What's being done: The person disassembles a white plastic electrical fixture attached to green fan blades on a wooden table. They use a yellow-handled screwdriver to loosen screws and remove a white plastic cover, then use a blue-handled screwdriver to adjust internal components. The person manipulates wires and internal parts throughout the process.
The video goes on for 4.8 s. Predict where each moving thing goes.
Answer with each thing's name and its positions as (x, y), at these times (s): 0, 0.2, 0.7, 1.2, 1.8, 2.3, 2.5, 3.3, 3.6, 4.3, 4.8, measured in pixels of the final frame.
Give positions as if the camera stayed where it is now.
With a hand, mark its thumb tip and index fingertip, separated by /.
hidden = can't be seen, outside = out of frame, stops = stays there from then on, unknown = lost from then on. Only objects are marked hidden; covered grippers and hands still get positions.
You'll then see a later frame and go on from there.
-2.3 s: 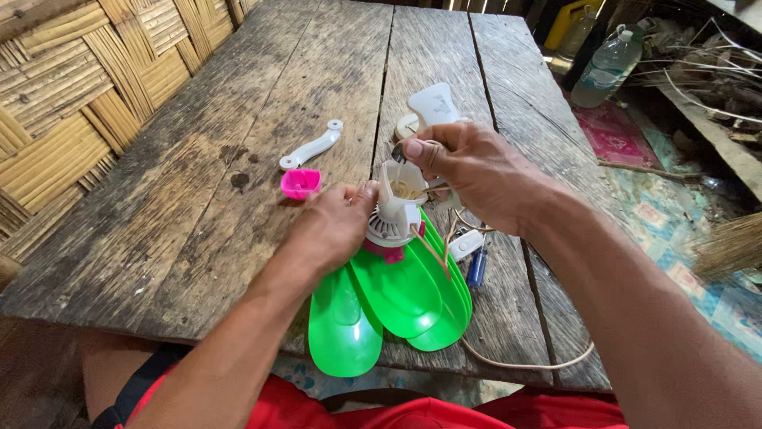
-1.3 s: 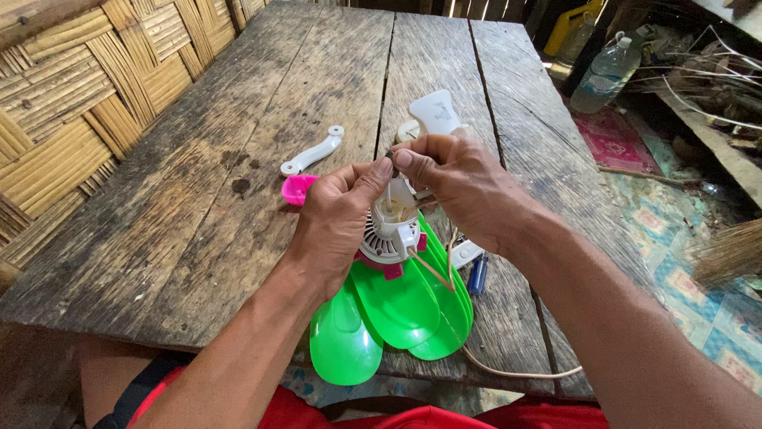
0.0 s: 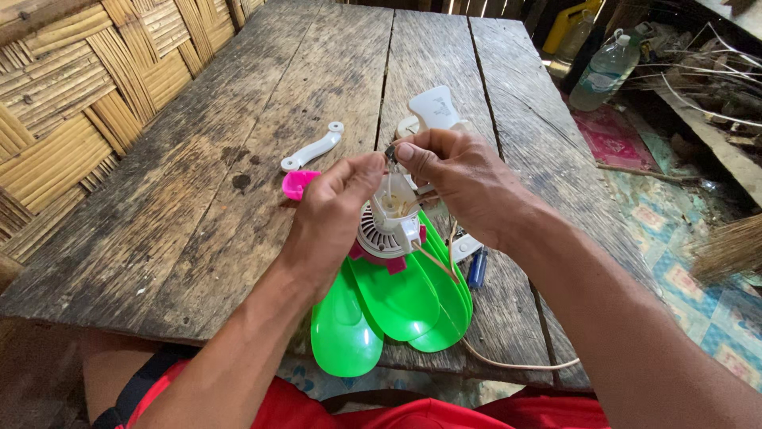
white fan motor housing with pink hub: (388, 222) (389, 215) (391, 215) (402, 199) (424, 132) (420, 136) (419, 140) (413, 165) stops
small black component with white wire: (392, 154) (393, 151) (399, 151) (423, 129) (461, 43) (458, 44) (456, 54) (429, 123) stops
left hand: (376, 158)/(391, 162) (409, 225)/(378, 168) (410, 248)/(384, 189) (410, 209)/(403, 170) (431, 154)/(425, 93) (424, 151)/(422, 94) (426, 156)/(427, 94) (427, 176)/(422, 117) stops
right hand: (398, 150)/(395, 161) (399, 147)/(396, 157) (408, 149)/(404, 160) (440, 127)/(429, 152) (498, 22)/(461, 50) (489, 26)/(458, 46) (487, 45)/(461, 60) (439, 120)/(447, 107) (441, 127)/(427, 105) (445, 127)/(438, 111) (447, 125)/(450, 110)

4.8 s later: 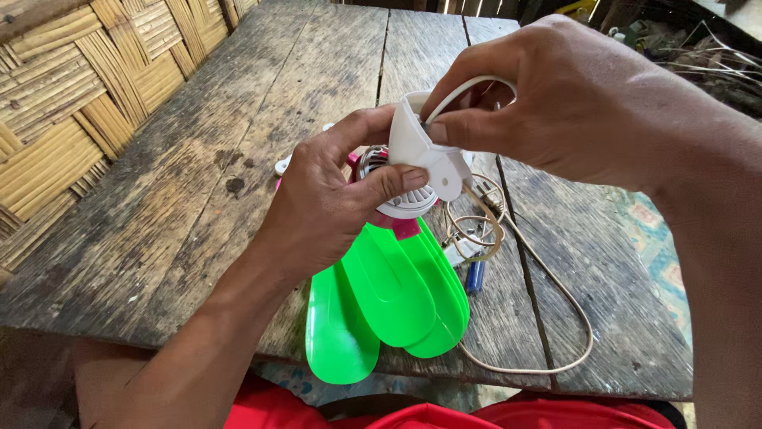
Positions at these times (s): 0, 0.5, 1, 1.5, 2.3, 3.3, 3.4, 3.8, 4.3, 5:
white fan motor housing with pink hub: (411, 164) (409, 164) (408, 164) (409, 150) (410, 147) (409, 154) (410, 155) stops
small black component with white wire: (429, 123) (427, 125) (423, 121) (429, 105) (433, 105) (434, 114) (434, 117) (427, 116) (422, 115) (428, 118)
left hand: (422, 179)/(420, 116) (419, 178)/(414, 119) (419, 176)/(416, 115) (419, 167)/(416, 98) (424, 168)/(410, 93) (422, 173)/(411, 98) (421, 176)/(408, 102) (421, 172)/(407, 95) (411, 173)/(401, 102) (420, 176)/(408, 103)
right hand: (443, 128)/(446, 113) (439, 134)/(445, 115) (439, 121)/(447, 107) (452, 105)/(459, 91) (453, 110)/(448, 88) (454, 124)/(449, 101) (448, 127)/(447, 105) (449, 125)/(441, 110) (438, 128)/(437, 110) (447, 134)/(449, 116)

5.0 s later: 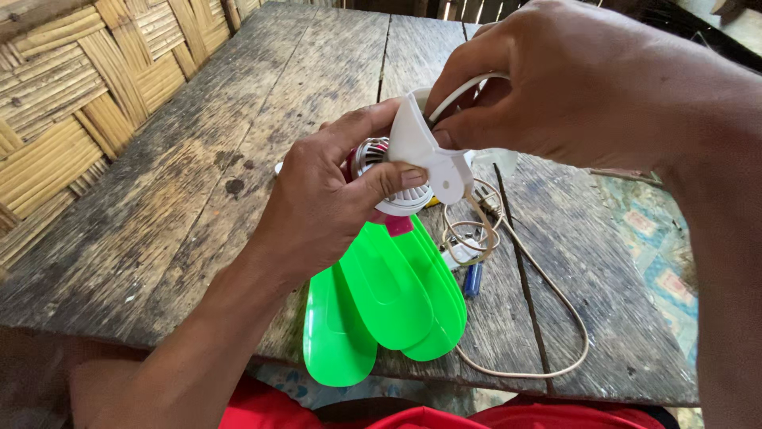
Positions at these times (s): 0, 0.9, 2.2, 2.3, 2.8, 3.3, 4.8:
white fan motor housing with pink hub: (407, 161) (386, 207) (380, 226) (380, 226) (381, 232) (381, 229) (381, 237)
small black component with white wire: (430, 122) (406, 172) (398, 194) (397, 195) (399, 197) (394, 198) (397, 206)
left hand: (421, 178)/(410, 106) (396, 219)/(390, 161) (392, 233)/(394, 182) (390, 234)/(388, 185) (393, 237)/(395, 189) (392, 235)/(390, 188) (391, 242)/(395, 192)
right hand: (449, 137)/(451, 120) (402, 190)/(404, 164) (398, 205)/(400, 188) (400, 204)/(402, 192) (401, 211)/(407, 200) (397, 206)/(399, 193) (399, 215)/(401, 205)

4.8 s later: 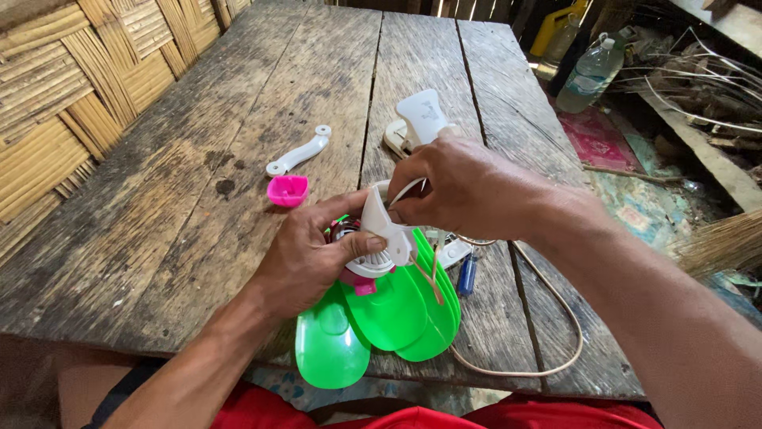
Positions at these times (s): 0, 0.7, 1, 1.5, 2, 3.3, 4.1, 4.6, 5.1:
left hand: (384, 243)/(388, 192) (387, 241)/(387, 193) (383, 245)/(383, 196) (378, 243)/(381, 196) (376, 245)/(379, 199) (375, 252)/(376, 205) (377, 250)/(378, 201) (376, 250)/(373, 201) (375, 246)/(380, 200)

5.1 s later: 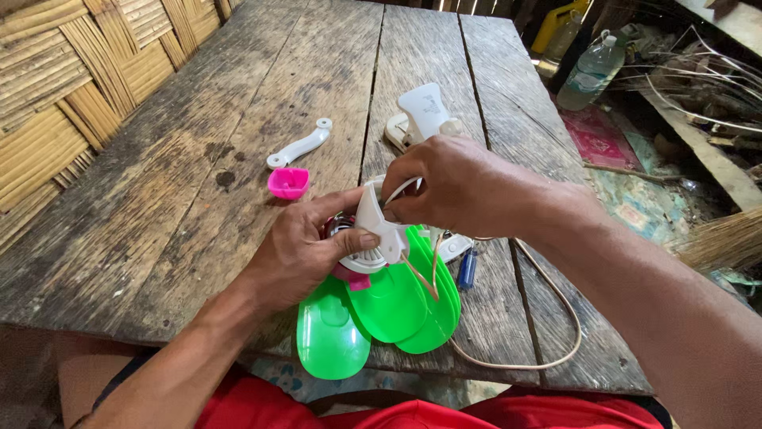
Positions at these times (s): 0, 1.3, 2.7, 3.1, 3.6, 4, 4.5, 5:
right hand: (386, 213)/(378, 199) (388, 212)/(381, 201) (388, 222)/(395, 214) (384, 222)/(381, 211) (390, 218)/(392, 212) (392, 221)/(387, 216) (372, 218)/(374, 206) (383, 215)/(388, 214)

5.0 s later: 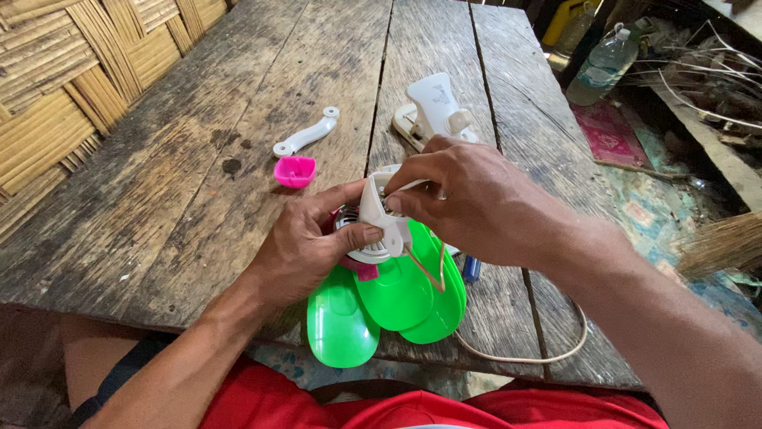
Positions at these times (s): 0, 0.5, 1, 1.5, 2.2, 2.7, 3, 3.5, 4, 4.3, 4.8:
white fan motor housing with pink hub: (376, 223) (375, 226) (376, 226) (376, 224) (373, 222) (375, 223) (375, 223) (378, 216) (392, 172) (393, 165) (387, 187)
small black component with white wire: (386, 199) (389, 205) (392, 204) (392, 202) (388, 199) (390, 197) (390, 200) (391, 192) (407, 135) (412, 134) (406, 165)
left hand: (379, 236)/(385, 189) (380, 238)/(388, 191) (381, 237)/(385, 188) (384, 236)/(380, 186) (380, 235)/(386, 186) (383, 235)/(385, 183) (383, 236)/(385, 184) (381, 229)/(386, 175) (390, 189)/(397, 126) (395, 187)/(404, 115) (389, 206)/(397, 143)
right hand: (396, 204)/(399, 203) (401, 200)/(385, 193) (393, 203)/(405, 198) (403, 208)/(407, 191) (394, 208)/(392, 185) (418, 199)/(418, 199) (394, 203)/(405, 198) (396, 191)/(393, 185) (449, 126)/(436, 119) (451, 124)/(444, 112) (435, 173)/(428, 147)

